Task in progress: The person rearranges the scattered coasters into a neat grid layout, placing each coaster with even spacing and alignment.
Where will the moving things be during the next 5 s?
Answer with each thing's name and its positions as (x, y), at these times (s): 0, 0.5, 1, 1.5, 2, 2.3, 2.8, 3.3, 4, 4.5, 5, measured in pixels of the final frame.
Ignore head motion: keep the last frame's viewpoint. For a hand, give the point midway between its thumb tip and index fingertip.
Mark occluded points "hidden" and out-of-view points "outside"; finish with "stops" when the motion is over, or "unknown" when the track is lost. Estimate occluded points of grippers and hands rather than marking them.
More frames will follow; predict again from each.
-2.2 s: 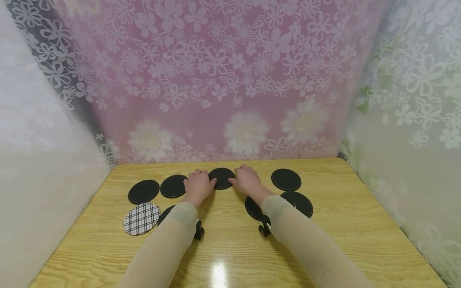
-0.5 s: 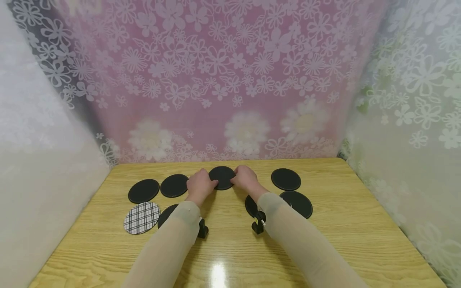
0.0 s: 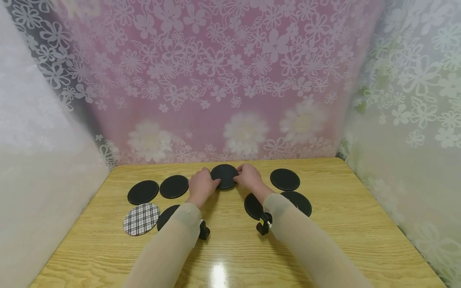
black round coaster: (224, 176) (230, 175) (236, 175) (244, 176) (250, 177) (253, 178) (255, 180) stops
left hand: (219, 178) (225, 175) (231, 175) (239, 177) (245, 179) (247, 180) (250, 182) stops
right hand: (240, 174) (246, 173) (252, 172) (260, 173) (266, 174) (268, 175) (271, 179) (271, 177) (269, 178) (267, 184) (267, 183)

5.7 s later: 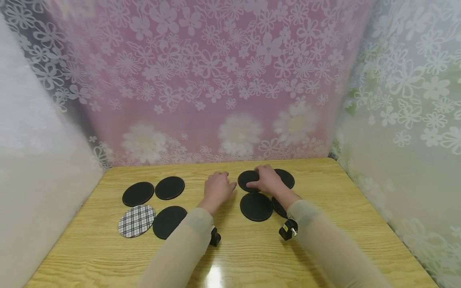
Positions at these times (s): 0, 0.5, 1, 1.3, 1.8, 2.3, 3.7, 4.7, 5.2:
black round coaster: (170, 222) (170, 222) (170, 222) (170, 222) (170, 222) (170, 222) (171, 221) (178, 212) (193, 202)
left hand: (237, 178) (215, 179) (196, 187) (187, 194) (173, 207) (170, 216) (169, 225) (174, 214) (187, 202)
right hand: (256, 177) (239, 178) (218, 187) (208, 195) (197, 208) (196, 212) (194, 217) (197, 209) (211, 196)

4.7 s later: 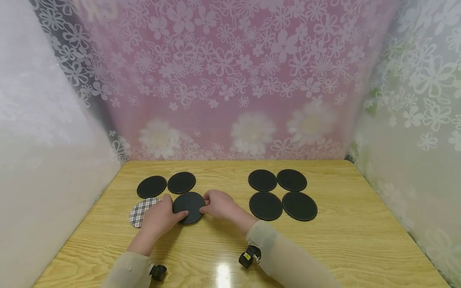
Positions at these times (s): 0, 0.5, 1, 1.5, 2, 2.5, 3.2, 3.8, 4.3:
black round coaster: (189, 207) (203, 198) (215, 193) (225, 194) (229, 196) (230, 199) (232, 200) stops
left hand: (185, 209) (197, 198) (210, 194) (220, 196) (223, 198) (225, 202) (225, 204) stops
right hand: (207, 205) (221, 194) (233, 190) (243, 190) (247, 193) (248, 194) stops

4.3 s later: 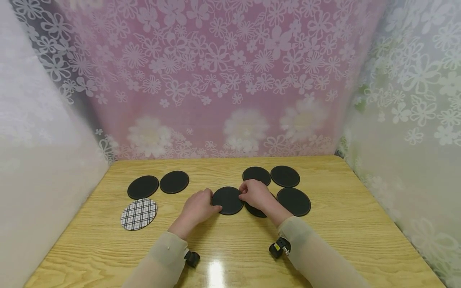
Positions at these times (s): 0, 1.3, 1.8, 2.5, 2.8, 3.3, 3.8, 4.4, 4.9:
left hand: (222, 204) (222, 203) (222, 201) (214, 193) (207, 189) (198, 186) (189, 183) (183, 179) (179, 177)
right hand: (244, 194) (244, 194) (244, 194) (237, 187) (229, 182) (221, 179) (214, 179) (209, 179) (203, 181)

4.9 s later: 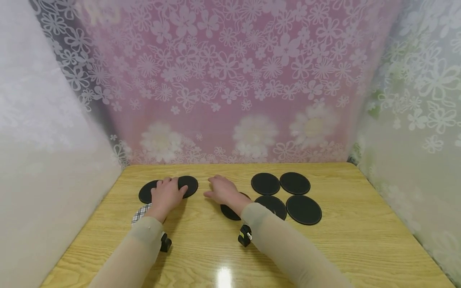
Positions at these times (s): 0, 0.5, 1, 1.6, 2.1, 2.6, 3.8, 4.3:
black round coaster: (184, 186) (185, 187) (185, 187) (186, 187) (188, 189) (189, 190) (199, 183) (207, 181)
left hand: (188, 182) (185, 184) (184, 187) (185, 189) (187, 190) (187, 190) (195, 185) (203, 182)
right hand: (211, 186) (208, 185) (207, 186) (208, 187) (206, 189) (208, 192) (217, 180) (225, 178)

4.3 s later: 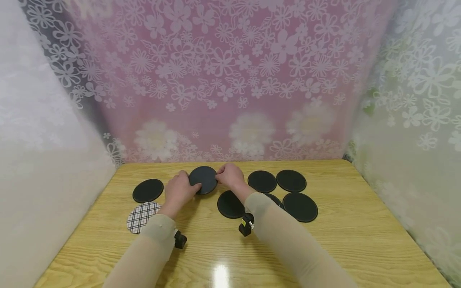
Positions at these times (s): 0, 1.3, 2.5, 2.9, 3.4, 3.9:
black round coaster: (203, 180) (228, 176) (233, 179) stops
left hand: (199, 181) (223, 177) (229, 181) (229, 181) (228, 180) (225, 176)
right hand: (221, 176) (245, 176) (249, 178) (249, 176) (249, 176) (244, 174)

